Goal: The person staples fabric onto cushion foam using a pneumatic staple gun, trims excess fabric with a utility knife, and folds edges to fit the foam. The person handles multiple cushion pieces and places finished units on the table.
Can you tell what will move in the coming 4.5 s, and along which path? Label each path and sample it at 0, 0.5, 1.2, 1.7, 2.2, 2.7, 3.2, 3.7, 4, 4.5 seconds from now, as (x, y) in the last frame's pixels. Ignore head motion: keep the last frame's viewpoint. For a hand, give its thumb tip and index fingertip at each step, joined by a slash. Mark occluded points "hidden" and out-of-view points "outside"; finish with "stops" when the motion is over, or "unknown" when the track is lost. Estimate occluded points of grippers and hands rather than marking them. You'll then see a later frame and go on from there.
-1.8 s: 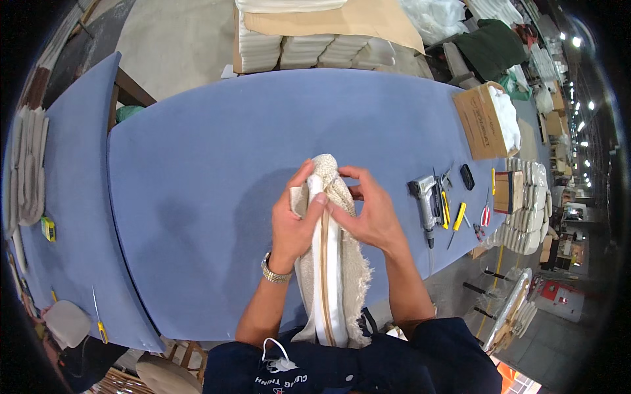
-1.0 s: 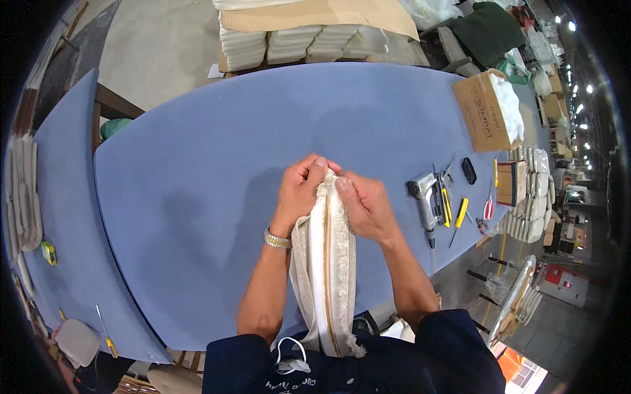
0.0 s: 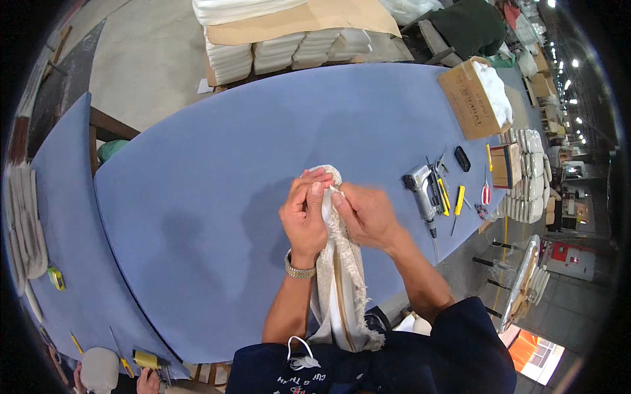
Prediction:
beige fabric-covered cushion: (338, 264) (327, 268) (308, 265) (314, 267) (321, 268) (324, 258) (328, 250) (323, 247) (323, 245) (328, 252)
silver pneumatic staple gun: (422, 189) (422, 189) (422, 189) (422, 189) (422, 189) (426, 188) (381, 213) (371, 218) (365, 207) (353, 205)
left hand: (318, 182)/(330, 183) (294, 204)/(314, 201) (251, 177)/(275, 183) (291, 183)/(314, 182) (304, 197)/(310, 175) (322, 200)/(318, 160) (327, 212)/(325, 159) (324, 216)/(322, 158) (325, 204)/(322, 156) (316, 152)/(334, 170)
right hand: (332, 197)/(342, 203) (318, 234)/(333, 230) (290, 198)/(287, 174) (290, 214)/(297, 176) (382, 202)/(399, 175) (418, 191)/(426, 169) (379, 236)/(358, 185) (372, 242)/(350, 189) (370, 230)/(347, 179) (365, 229)/(336, 175)

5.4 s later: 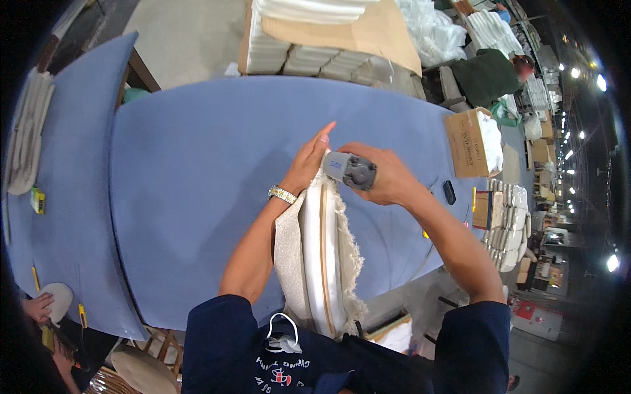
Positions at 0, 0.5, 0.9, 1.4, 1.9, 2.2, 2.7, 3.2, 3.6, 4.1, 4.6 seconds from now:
beige fabric-covered cushion: (317, 246) (300, 245) (306, 316) (321, 381) (262, 311) (205, 295) (275, 310) (281, 322) (272, 321) (273, 316) (279, 317)
silver pneumatic staple gun: (349, 170) (387, 216) (392, 235) stops
left hand: (326, 136)/(335, 127) (314, 151)/(295, 148) (281, 296)/(231, 252) (322, 385)/outside (291, 390)/(244, 385) (201, 393)/(168, 376) (230, 360)/(223, 348) (250, 368)/(258, 360) (238, 367)/(253, 363) (238, 368)/(256, 364) (249, 371)/(257, 364)
right hand: (353, 186)/(340, 152) (382, 218)/(389, 202) (353, 254)/(352, 243) (327, 370)/(300, 363) (257, 231)/(237, 209) (253, 208)/(247, 206) (333, 224)/(317, 215) (300, 250)/(299, 224) (291, 252)/(290, 227) (295, 246)/(291, 222) (306, 245)/(301, 221)

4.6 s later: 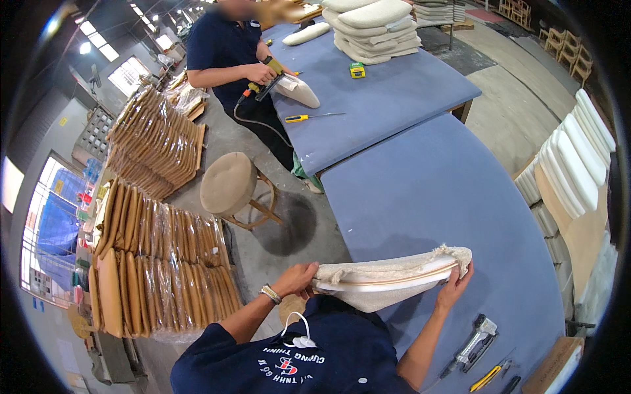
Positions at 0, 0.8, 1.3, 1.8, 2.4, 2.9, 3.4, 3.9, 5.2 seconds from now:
beige fabric-covered cushion: (389, 277) (389, 281) (388, 281) (388, 283) (395, 283) (413, 298) (436, 294) (461, 276) (478, 241)
left hand: (317, 264)/(316, 276) (315, 269)/(316, 275) (315, 271)/(317, 275) (318, 277)/(318, 278) (309, 272)/(313, 277) (358, 278)/(367, 258) (479, 255)/(468, 260) (483, 218)/(493, 237) (485, 220)/(482, 229)
right hand: (457, 269)/(468, 259) (455, 276)/(466, 266) (454, 278)/(465, 267) (454, 285)/(460, 277) (449, 280)/(442, 274) (465, 291)/(470, 287) (494, 268)/(494, 274) (507, 241)/(507, 246) (508, 235)/(494, 235)

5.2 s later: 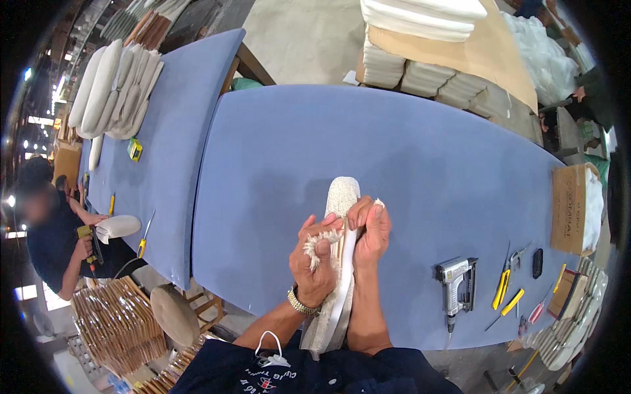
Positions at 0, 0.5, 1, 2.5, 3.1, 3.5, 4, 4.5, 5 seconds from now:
beige fabric-covered cushion: (338, 266) (336, 255) (339, 255) (347, 252) (345, 252) (345, 254) (353, 250) stops
silver pneumatic staple gun: (456, 286) (456, 286) (456, 286) (422, 239) (410, 232) (410, 244) (410, 231) (404, 239) (411, 231)
left hand: (321, 239)/(337, 230) (327, 162)/(357, 168) (354, 191)/(366, 173) (382, 215)/(388, 168) (384, 173)/(387, 194) (391, 175)/(365, 194) (389, 166)/(382, 197) (381, 170)/(379, 195) (388, 159)/(389, 190)
right hand: (382, 204)/(361, 223) (388, 211)/(367, 231) (389, 218)/(371, 237) (417, 252)/(408, 199) (415, 250)/(388, 194) (415, 250)/(388, 207) (407, 257)/(382, 187) (403, 269)/(376, 194) (403, 242)/(385, 186)

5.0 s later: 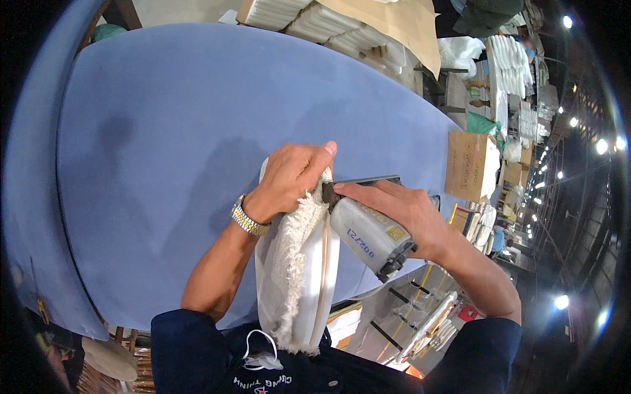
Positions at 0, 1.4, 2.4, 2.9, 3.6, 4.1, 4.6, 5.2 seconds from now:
beige fabric-covered cushion: (298, 256) (379, 353) (350, 365) outside (261, 376) (279, 312) (299, 320) (302, 316)
silver pneumatic staple gun: (369, 229) (354, 252) stops
yellow utility knife: (409, 230) (409, 230) (409, 230) (409, 230) (409, 230) (409, 230) (409, 230) (397, 212)
left hand: (332, 144)/(322, 176) (480, 291)/(436, 287) outside/(360, 345) outside outside/(261, 393) (296, 318)/(278, 292) (323, 291)/(343, 274) (300, 279)/(310, 267)
right hand: (367, 244)/(341, 186) (366, 246)/(373, 221) (378, 330)/(395, 296) outside (303, 268)/(274, 266) (272, 310)/(257, 294) (306, 304)/(302, 293) (391, 214)/(401, 209)

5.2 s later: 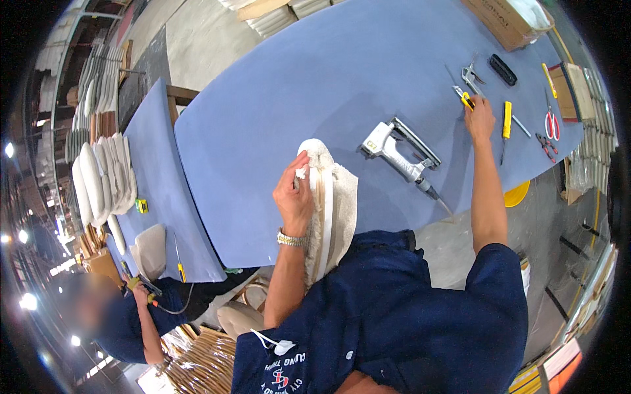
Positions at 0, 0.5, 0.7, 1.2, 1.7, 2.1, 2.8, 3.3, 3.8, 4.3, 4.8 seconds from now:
beige fabric-covered cushion: (325, 212) (326, 213) (321, 217) (320, 217) (323, 212) (322, 215) (311, 214) (314, 222) (322, 209) (322, 212) (310, 222)
yellow utility knife: (467, 100) (383, 185) (337, 201) (330, 195) (334, 197) (335, 199) (353, 190) (361, 197) (357, 197) (344, 156) (364, 181)
left hand: (306, 170)/(306, 156) (303, 163)/(305, 154) (301, 156)/(301, 149) (301, 156)/(299, 150) (303, 161)/(303, 152) (308, 164)/(307, 155) (329, 163)/(320, 145) (330, 159)/(328, 145) (304, 152)/(309, 144) (299, 153)/(306, 148) (339, 193)/(341, 172)
right hand: (467, 107)/(476, 98) (375, 155)/(374, 160) (324, 179)/(333, 179) (317, 173)/(326, 170) (322, 175)/(333, 172) (323, 174)/(334, 172) (339, 170)/(337, 161) (349, 178)/(346, 167) (343, 183)/(351, 175) (327, 155)/(339, 151) (354, 159)/(357, 163)

